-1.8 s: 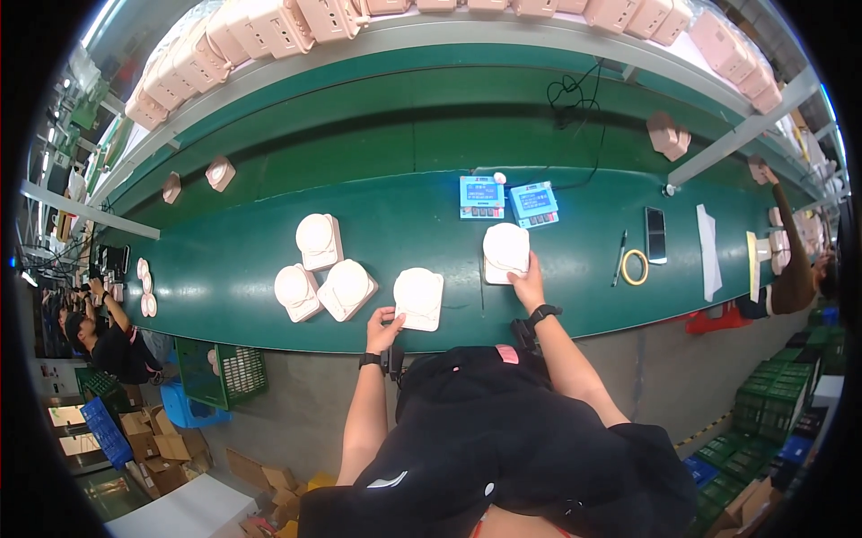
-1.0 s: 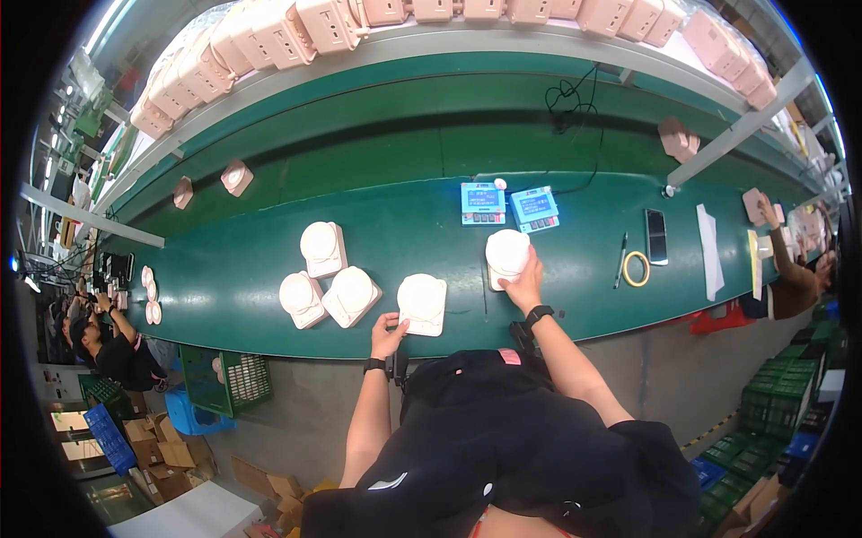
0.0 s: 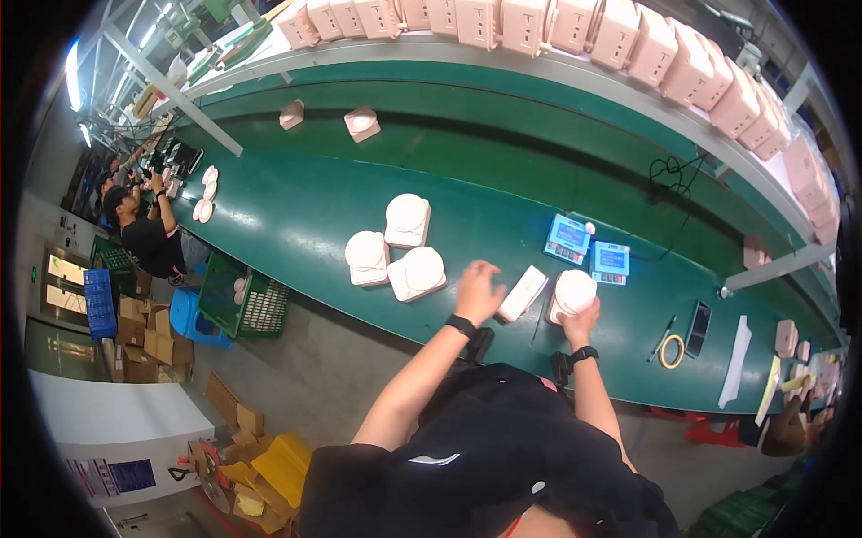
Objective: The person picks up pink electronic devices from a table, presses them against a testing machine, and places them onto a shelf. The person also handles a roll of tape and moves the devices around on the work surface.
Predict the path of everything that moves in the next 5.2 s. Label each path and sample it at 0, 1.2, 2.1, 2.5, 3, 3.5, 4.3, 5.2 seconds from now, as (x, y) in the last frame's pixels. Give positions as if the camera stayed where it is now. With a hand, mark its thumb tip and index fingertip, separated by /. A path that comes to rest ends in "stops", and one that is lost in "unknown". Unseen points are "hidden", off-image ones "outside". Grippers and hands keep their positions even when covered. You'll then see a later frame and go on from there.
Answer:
pink record-player-shaped device: (572, 296) (571, 295) (569, 304) (572, 304) (584, 294) (618, 318) (624, 314) (718, 267)
pink record-player-shaped device: (523, 293) (523, 293) (523, 293) (523, 293) (553, 295) (592, 316) (598, 314) (702, 258)
pink record-player-shaped device: (418, 273) (490, 291) (487, 291) (489, 292) (514, 305) stops
pink record-player-shaped device: (407, 219) (407, 219) (407, 219) (407, 219) (407, 219) (421, 217) (524, 248) (524, 248)
pink record-player-shaped device: (366, 257) (366, 257) (366, 257) (366, 257) (366, 257) (366, 257) (409, 242) (473, 234)
left hand: (498, 288)/(492, 272) (484, 303)/(475, 273) (476, 302)/(461, 270) (477, 302)/(465, 274) (489, 304)/(480, 283) (443, 237)/(410, 213) (430, 264)/(385, 238) (512, 281)/(488, 242)
right hand: (558, 314)/(596, 294) (555, 315)/(594, 296) (570, 320)/(573, 299) (557, 312)/(583, 289) (547, 312)/(573, 281) (591, 333)/(619, 306) (597, 328)/(625, 310) (696, 274)/(715, 268)

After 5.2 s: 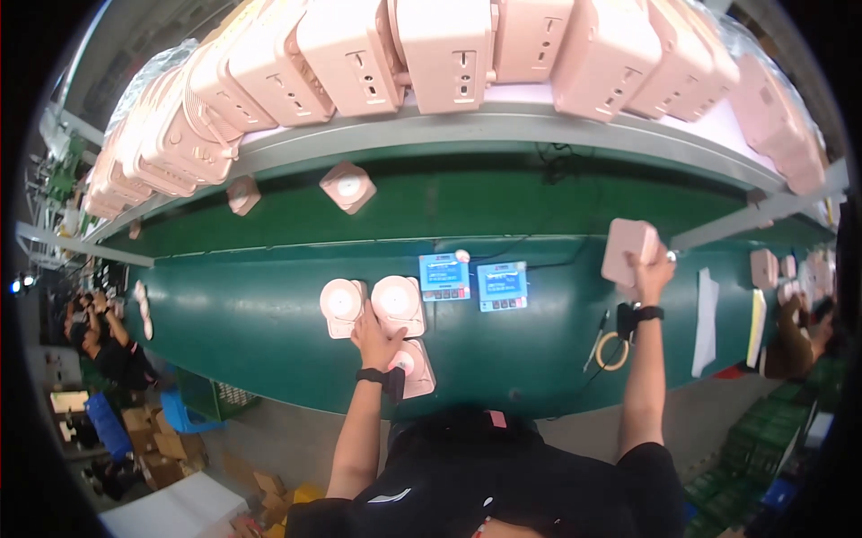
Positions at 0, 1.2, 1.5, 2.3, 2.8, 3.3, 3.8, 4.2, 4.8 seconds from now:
pink record-player-shaped device: (652, 256) (682, 206) stops
pink record-player-shaped device: (626, 252) (658, 202) stops
pink record-player-shaped device: (347, 187) (347, 187) (347, 187) (347, 187) (452, 209) (425, 202) (292, 316) (304, 331) (304, 331)
pink record-player-shaped device: (242, 195) (242, 195) (242, 195) (242, 195) (242, 195) (242, 195) (242, 195) (278, 195) (357, 199)
left hand: (406, 333)/(367, 302) (400, 331)/(378, 308) (394, 325)/(381, 313) (360, 292)/(352, 278) (426, 204)/(431, 177) (402, 195)/(404, 179) (295, 329)/(270, 294) (324, 209)/(319, 188) (349, 193)/(344, 166)
right hand: (629, 256)/(654, 240) (537, 355)/(557, 332) (463, 371)/(470, 345) (398, 328)/(428, 292) (394, 336)/(397, 303) (394, 337)/(392, 306) (397, 333)/(398, 302) (398, 338)/(399, 306) (404, 339)/(406, 305)

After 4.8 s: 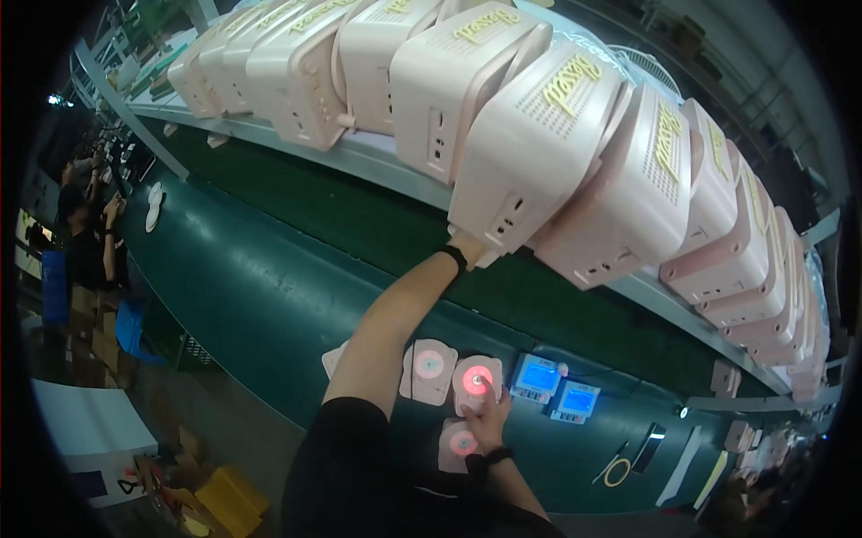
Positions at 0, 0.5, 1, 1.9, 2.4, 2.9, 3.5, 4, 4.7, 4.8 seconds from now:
pink record-player-shaped device: (477, 383) (483, 380) (474, 386) (488, 396) (617, 524) (695, 472) (677, 338) (726, 382) stops
pink record-player-shaped device: (482, 253) (285, 275) (306, 338) (321, 348) (327, 336) (330, 347) (322, 362) stops
left hand: (477, 242)/(486, 212) (276, 272)/(278, 224) (323, 320)/(301, 282) (347, 355)/(307, 333) (336, 351)/(300, 330) (340, 361)/(301, 350) (342, 378)/(301, 379) (345, 380)/(310, 384) (445, 463)/(461, 416) (454, 462)/(473, 420)
right hand: (464, 408)/(484, 378) (468, 395)/(489, 367) (470, 396)/(490, 368) (480, 396)/(515, 368) (594, 522)/(623, 503) (692, 471)/(690, 459) (685, 339)/(677, 332) (653, 422)/(659, 415) (495, 462)/(513, 435) (483, 464)/(506, 432)

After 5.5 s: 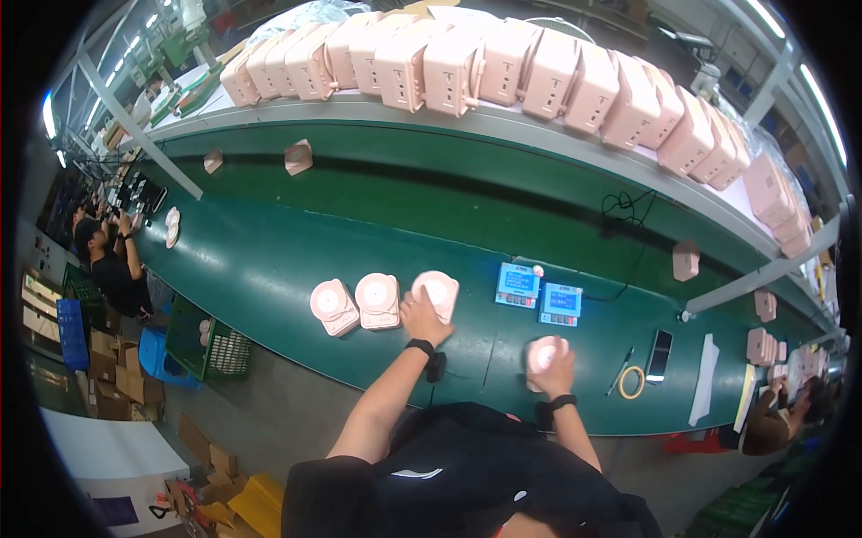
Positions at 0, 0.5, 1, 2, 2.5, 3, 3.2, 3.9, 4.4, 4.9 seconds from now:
pink record-player-shaped device: (545, 362) (582, 365) stops
pink record-player-shaped device: (435, 296) (508, 336) stops
pink record-player-shaped device: (379, 300) (379, 300) (422, 314) (465, 330) stops
pink record-player-shaped device: (334, 307) (334, 307) (334, 307) (397, 329) (412, 336) (415, 336) (415, 338) (412, 330) stops
left hand: (448, 325)/(420, 288) (435, 320)/(411, 294) (426, 329)/(391, 301) (416, 342)/(384, 317) (434, 354)/(400, 328) (434, 355)/(401, 329) (436, 356)/(402, 330) (424, 356)/(385, 322) stops
right hand: (529, 377)/(558, 338) (565, 374)/(605, 354) (571, 374)/(600, 361) (573, 384)/(586, 368) (569, 381)/(585, 368) (564, 379)/(590, 365) (562, 378)/(594, 361) stops

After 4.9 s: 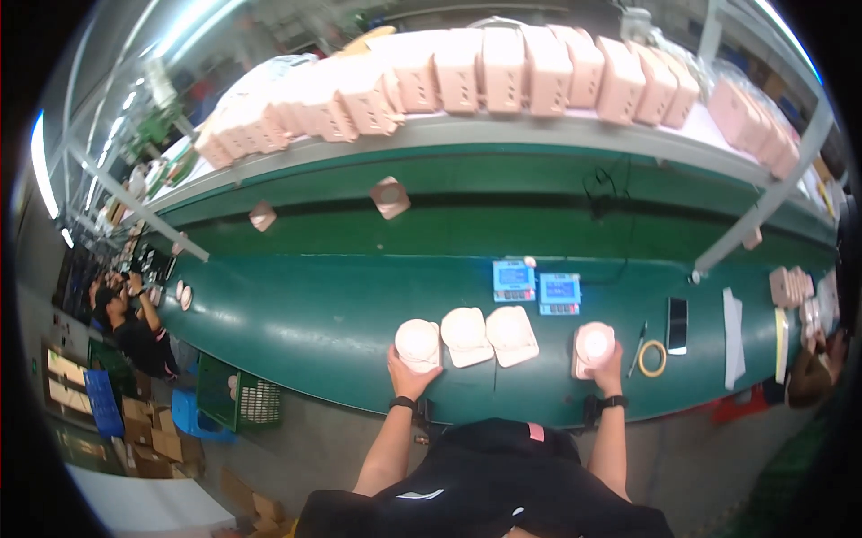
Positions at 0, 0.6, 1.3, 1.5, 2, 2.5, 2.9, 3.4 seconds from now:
pink record-player-shaped device: (391, 198) (391, 198) (391, 198) (391, 198) (391, 198) (391, 198) (413, 197) (436, 197)
right hand: (583, 369)/(612, 339) (579, 360)/(610, 332) (593, 358)/(618, 330) (596, 358)/(620, 330) (586, 359)/(612, 334) (580, 368)/(616, 350) (573, 383)/(617, 359) (571, 380)/(614, 355)

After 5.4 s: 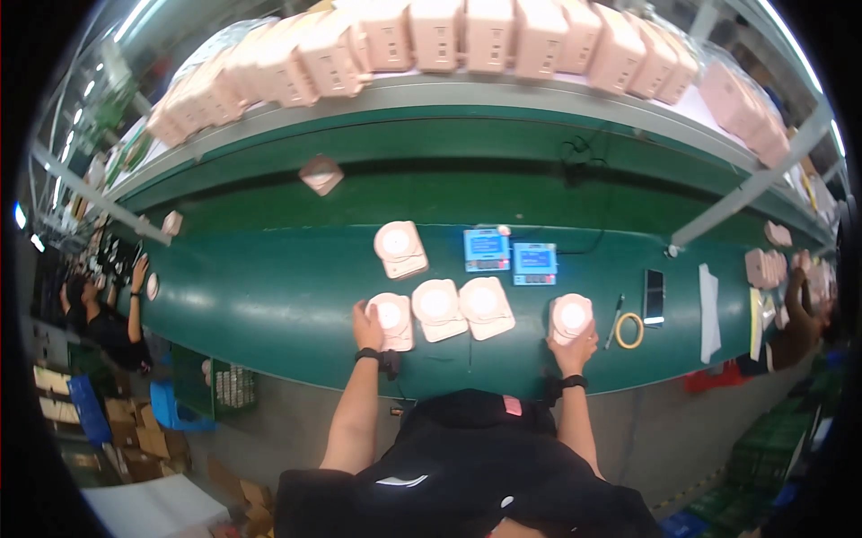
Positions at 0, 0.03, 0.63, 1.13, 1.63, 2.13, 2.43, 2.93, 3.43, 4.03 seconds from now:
pink record-player-shaped device: (571, 319) (570, 317) (598, 309) stops
pink record-player-shaped device: (486, 307) (486, 307) (486, 307) (481, 305) (507, 308) (536, 325) (542, 316) stops
pink record-player-shaped device: (439, 309) (439, 309) (439, 309) (439, 309) (439, 309) (460, 321) (479, 326) stops
left hand: (372, 305)/(363, 301) (372, 306)/(362, 302) (371, 306)/(359, 302) (371, 307)/(359, 302) (394, 312)/(370, 296) (456, 353)/(448, 296) (477, 361)/(468, 302) (476, 362)/(457, 302) unknown
right hand: (545, 340)/(589, 317) (547, 340)/(591, 317) (605, 322)/(616, 312) (477, 337)/(500, 296) (504, 339)/(532, 299) (535, 354)/(559, 312) (532, 347)/(565, 312) (529, 347)/(565, 312) (526, 340)/(554, 313) (489, 349)/(499, 326)

